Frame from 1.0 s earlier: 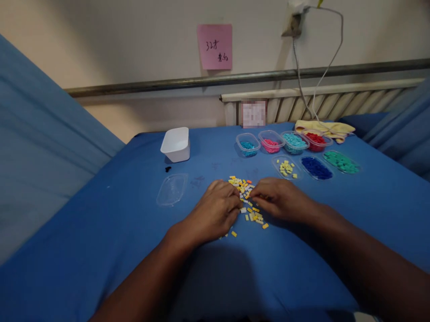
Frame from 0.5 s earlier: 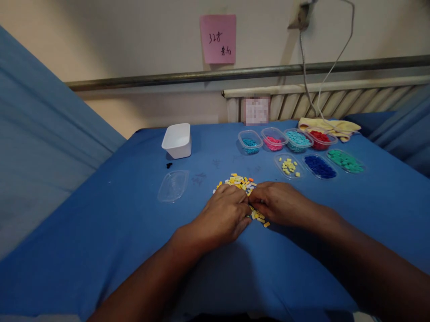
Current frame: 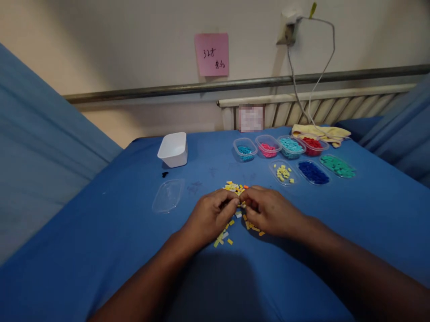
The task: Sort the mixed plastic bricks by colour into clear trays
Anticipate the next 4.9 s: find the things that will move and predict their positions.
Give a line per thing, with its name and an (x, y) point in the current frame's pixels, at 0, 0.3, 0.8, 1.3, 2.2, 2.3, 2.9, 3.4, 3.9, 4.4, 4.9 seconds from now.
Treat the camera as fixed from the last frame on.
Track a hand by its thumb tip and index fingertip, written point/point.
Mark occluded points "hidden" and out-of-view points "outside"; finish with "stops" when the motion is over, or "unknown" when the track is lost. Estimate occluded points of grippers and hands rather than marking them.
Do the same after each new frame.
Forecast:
small bunch of pale yellow bricks: (240, 199) (239, 198) (277, 172) hidden hidden hidden hidden hidden hidden hidden hidden
pale yellow brick: hidden hidden hidden hidden hidden (236, 186) (250, 174) hidden hidden hidden hidden
left hand: (238, 201)/(241, 205) (239, 199)/(238, 199) (222, 192)/(228, 187) (227, 198)/(233, 194) (214, 182)/(219, 181) (214, 182)/(219, 180) (215, 183)/(220, 182) (215, 183)/(219, 181) (215, 184)/(220, 181) (218, 187)/(224, 182) (221, 191)/(228, 190)
right hand: (248, 210)/(243, 209) (237, 200)/(236, 197) (280, 172)/(276, 170) (242, 211)/(228, 212) (243, 189)/(235, 190) (245, 190)/(236, 188) (254, 175)/(251, 176) (250, 178)/(245, 179) (238, 187)/(234, 188) (233, 189)/(231, 192) (232, 193)/(230, 193)

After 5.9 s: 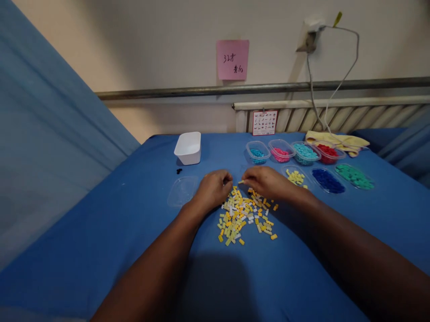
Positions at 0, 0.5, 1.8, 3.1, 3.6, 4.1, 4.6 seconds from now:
small bunch of pale yellow bricks: hidden hidden hidden hidden (253, 191) (253, 193) (298, 166)
left hand: (232, 183)/(235, 183) (243, 181)/(243, 180) (256, 180)/(252, 179) (247, 189)/(250, 189) (252, 193)/(251, 194) (252, 194)/(254, 195) (243, 188)/(247, 185)
right hand: (244, 182)/(243, 185) (240, 181)/(244, 179) (262, 188)/(256, 183) (271, 217)/(268, 225) (259, 200)/(257, 202) (254, 196)/(251, 196) (298, 170)/(294, 167)

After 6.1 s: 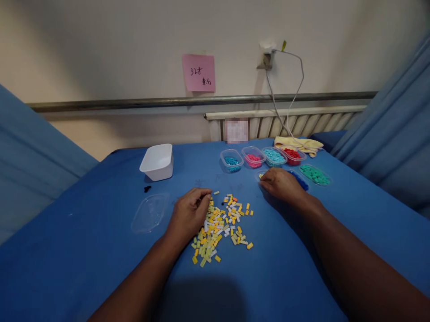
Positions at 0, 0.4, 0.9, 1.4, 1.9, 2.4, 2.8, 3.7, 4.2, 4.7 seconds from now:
small bunch of pale yellow bricks: (261, 177) (270, 182) hidden hidden hidden hidden hidden hidden hidden hidden
small bunch of pale yellow bricks: hidden hidden hidden hidden hidden (217, 234) (209, 235) (274, 183) hidden hidden
left hand: (210, 196)/(214, 194) (210, 196)/(213, 193) (231, 232)/(232, 204) (220, 200)/(220, 188) (205, 187)/(212, 185) (206, 186)/(212, 192) (206, 186)/(212, 191) (205, 184)/(209, 188) (201, 182)/(207, 185) (202, 182)/(208, 187)
right hand: (265, 182)/(263, 183) (275, 180)/(270, 180) (238, 224)/(235, 228) (229, 243)/(225, 205) (221, 227)/(217, 228) (225, 233)/(220, 240) (211, 234)/(217, 237) (278, 181)/(277, 182) (213, 235)/(206, 241) unknown

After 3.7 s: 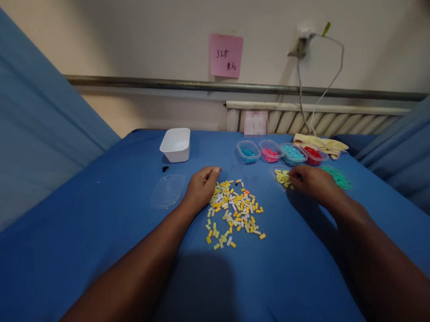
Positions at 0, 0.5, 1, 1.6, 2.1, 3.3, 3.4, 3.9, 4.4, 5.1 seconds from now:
small bunch of pale yellow bricks: hidden hidden hidden (210, 239) (207, 232) (288, 167) (284, 168) hidden hidden hidden
left hand: (220, 169)/(223, 174) (217, 166)/(220, 171) (217, 167)/(221, 172) (217, 168)/(221, 174) (217, 166)/(220, 171) (218, 168)/(220, 170) (218, 168)/(219, 169) (218, 171)/(219, 170) (218, 173)/(223, 171) (220, 194)/(224, 196)
right hand: (293, 176)/(291, 176) (226, 218)/(218, 222) unknown

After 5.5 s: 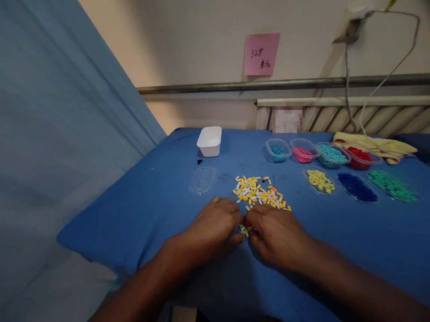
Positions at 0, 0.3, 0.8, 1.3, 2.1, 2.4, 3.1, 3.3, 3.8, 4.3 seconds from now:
small bunch of pale yellow bricks: (244, 230) (246, 222) (269, 185) (265, 186) (269, 182) (321, 165) (318, 171) hidden hidden hidden
left hand: (241, 237)/(239, 234) (242, 224)/(242, 226) (273, 190)/(273, 188) (265, 189)/(269, 187) (262, 188)/(271, 183) (255, 177)/(259, 175) (244, 168)/(246, 167) stops
right hand: (254, 230)/(253, 233) (257, 221)/(254, 222) (269, 187)/(271, 186) (264, 188)/(263, 183) (268, 182)/(263, 179) (316, 165)/(309, 160) (319, 170)/(311, 165) (323, 168)/(315, 164) (320, 171)/(312, 169) unknown

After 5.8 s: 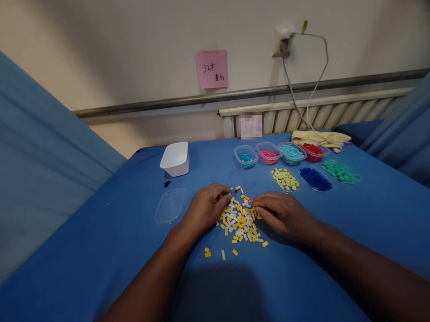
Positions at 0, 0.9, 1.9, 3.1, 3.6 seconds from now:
left hand: (231, 196)/(233, 197) (247, 203)/(247, 200) (215, 216)/(221, 218) (222, 208)/(222, 213) (213, 213)/(220, 212)
right hand: (256, 212)/(250, 210) (246, 205)/(241, 202) (256, 206)/(244, 182) (288, 186)/(291, 155) (327, 166)/(343, 132)

